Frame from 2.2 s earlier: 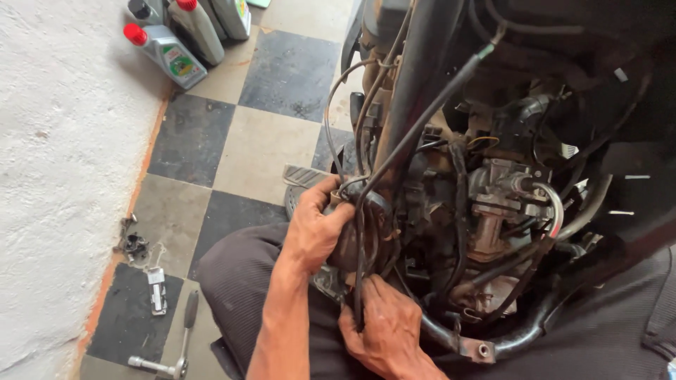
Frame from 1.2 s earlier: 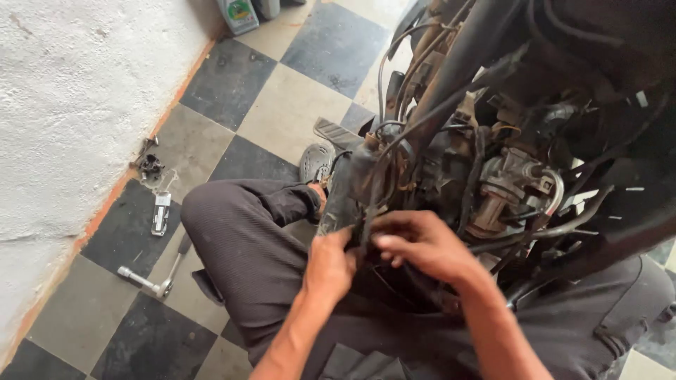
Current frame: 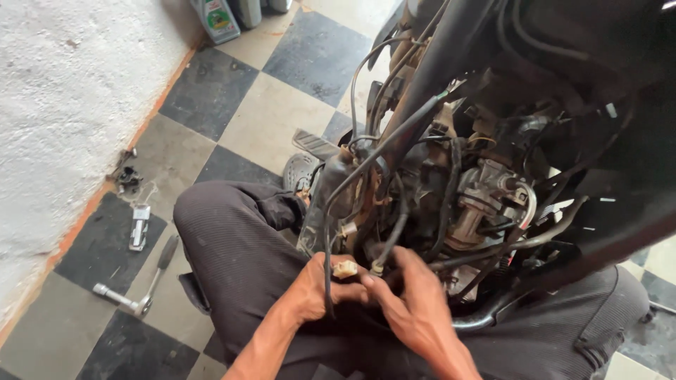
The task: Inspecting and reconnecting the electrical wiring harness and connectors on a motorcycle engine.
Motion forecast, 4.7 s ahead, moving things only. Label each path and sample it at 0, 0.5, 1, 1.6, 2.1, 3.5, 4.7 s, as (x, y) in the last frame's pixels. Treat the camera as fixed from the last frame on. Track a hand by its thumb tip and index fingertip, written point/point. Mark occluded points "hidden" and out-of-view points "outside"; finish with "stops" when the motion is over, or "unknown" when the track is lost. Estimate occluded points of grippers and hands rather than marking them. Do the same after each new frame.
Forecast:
long black cable with green-marked tip: (343, 187) (338, 171) (336, 173) (324, 161) (313, 167) (337, 215) (339, 177)
wire with white plastic connector: (344, 269) (329, 241) (332, 245) (324, 240) (333, 245) (326, 230) (339, 222)
thin black hose with metal end: (402, 216) (413, 192) (419, 195) (439, 168) (419, 171) hidden (426, 136)
left hand: (368, 296)/(368, 282) (355, 243)/(341, 243) (362, 251)/(349, 242) (355, 239)/(349, 239) (365, 246)/(351, 229) (362, 257)/(349, 239) (354, 213)/(330, 221)
right hand: (374, 276)/(388, 250) (399, 230)/(418, 199) (401, 231)/(408, 201) (420, 211)/(438, 176) (415, 230)/(427, 202) (367, 238)/(379, 187) (439, 198)/(428, 173)

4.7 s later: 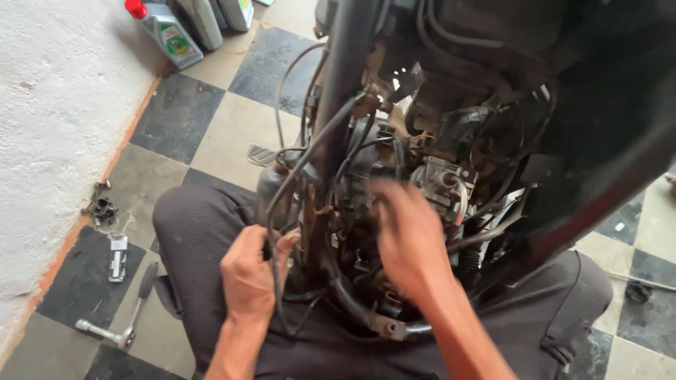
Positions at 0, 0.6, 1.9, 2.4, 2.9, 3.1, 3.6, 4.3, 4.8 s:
long black cable with green-marked tip: (279, 197) (293, 194) (285, 201) (271, 194) (225, 210) (204, 211) hidden hidden hidden
wire with white plastic connector: (283, 243) (267, 233) (247, 233) (281, 244) (250, 286) (229, 255) (250, 240) hidden hidden
thin black hose with metal end: (364, 148) hidden (350, 160) (354, 162) (360, 159) (358, 158) (348, 169) (339, 188) (351, 167)
left hand: (296, 233)/(274, 242) (297, 230)/(278, 243) (256, 237)/(247, 238) (300, 277)/(293, 264) (300, 291)/(287, 266) (285, 283)/(278, 276) (268, 265)/(275, 252) (260, 266)/(274, 251) (268, 284)/(282, 246)
right hand: (382, 209)/(368, 185) (343, 191)/(349, 174) (355, 196)/(378, 163) (357, 200)/(384, 165) (361, 195)/(386, 166) (360, 197)/(383, 170) (357, 210)/(375, 174) (342, 227)/(378, 182) (364, 218)/(369, 196)

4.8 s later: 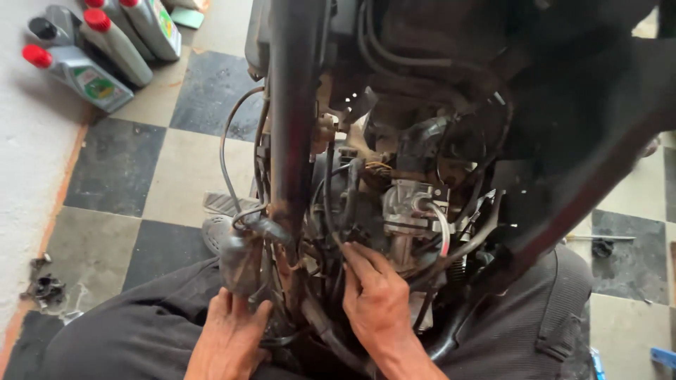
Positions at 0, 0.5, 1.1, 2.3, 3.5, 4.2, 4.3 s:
thin black hose with metal end: (328, 211) (326, 207) (322, 215) (319, 227) (308, 210) (327, 212) (328, 212)
left hand: (262, 349)/(268, 303) (347, 298)/(327, 272) (343, 270)/(324, 247) (345, 292)/(297, 257) (338, 284)/(323, 258) (343, 270)/(329, 238) (349, 268)/(337, 236)
right hand: (354, 265)/(355, 240) (386, 258)/(375, 233) (345, 254)/(350, 241) (316, 255)/(351, 226) (348, 226)/(358, 206) (360, 244)/(363, 232) (358, 248)/(361, 235)

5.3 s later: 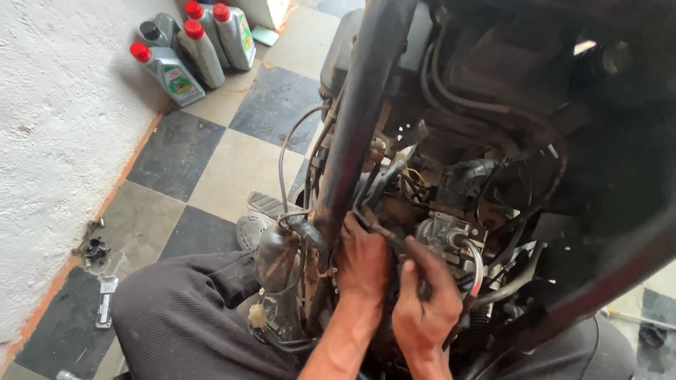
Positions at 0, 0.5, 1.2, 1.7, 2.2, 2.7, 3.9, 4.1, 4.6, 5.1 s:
thin black hose with metal end: (368, 222) (369, 195) (345, 232) (345, 232) (345, 232) (345, 232) (345, 232) (345, 232) (350, 230) (361, 233)
left hand: (375, 230)/(360, 209) (379, 210)/(375, 215) (387, 353)/(390, 335) (291, 166)/(301, 171) (308, 206)/(317, 201) (314, 202)/(325, 195) (314, 207)/(322, 196) (318, 202)/(329, 186) (339, 213)/(351, 198) (346, 200)/(357, 178)
right hand: (406, 262)/(413, 243) (396, 222)/(407, 197) (372, 219)/(364, 194) (337, 246)/(362, 192) (343, 243)/(367, 190) (347, 237)/(370, 189) (367, 239)/(402, 189) (364, 258)/(369, 224) (339, 265)/(347, 254) (344, 275)/(359, 260)

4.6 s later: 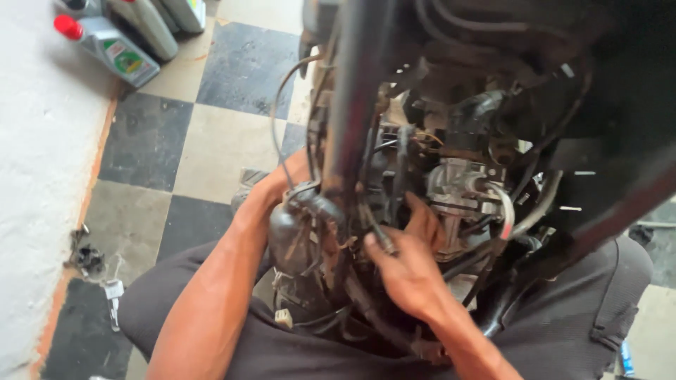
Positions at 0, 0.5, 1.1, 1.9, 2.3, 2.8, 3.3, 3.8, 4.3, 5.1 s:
thin black hose with metal end: (365, 206) (376, 206) (394, 211) (381, 211) (381, 220) stops
left hand: (348, 190)/(356, 170) (351, 172)/(356, 146) (348, 173)/(356, 150) (350, 179)/(354, 145) (335, 174)/(340, 157) (346, 182)/(351, 167) (344, 170)/(350, 153) (337, 165)/(338, 157) (333, 167)/(333, 154) (261, 178)/(255, 163)
right hand: (363, 245)/(367, 232) (368, 253)/(380, 234) (406, 259)/(407, 257) (365, 239)/(376, 230) (366, 251)/(372, 226) (371, 269)/(377, 227) (373, 286)/(379, 243) (376, 277)/(385, 256) (391, 285)/(401, 269) (400, 267)/(407, 247)

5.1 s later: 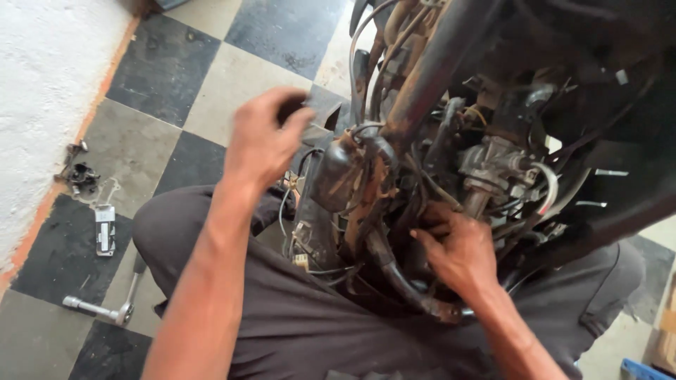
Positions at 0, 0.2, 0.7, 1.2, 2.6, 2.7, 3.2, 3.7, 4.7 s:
left hand: (307, 115)/(303, 99) (283, 197)/(273, 189) (371, 282)/(363, 272) (385, 273)/(385, 258) (389, 199)/(392, 167) (387, 198)/(390, 166) (389, 196)/(389, 164) (432, 181)/(427, 163) (430, 164)/(419, 137)
right hand: (415, 234)/(423, 218) (416, 233)/(428, 210) (399, 201)/(411, 191) (393, 195)/(421, 185) (396, 120)/(391, 119) (394, 118)/(392, 120) (401, 134)/(394, 130) (444, 156)/(423, 145) (433, 161)/(432, 136)

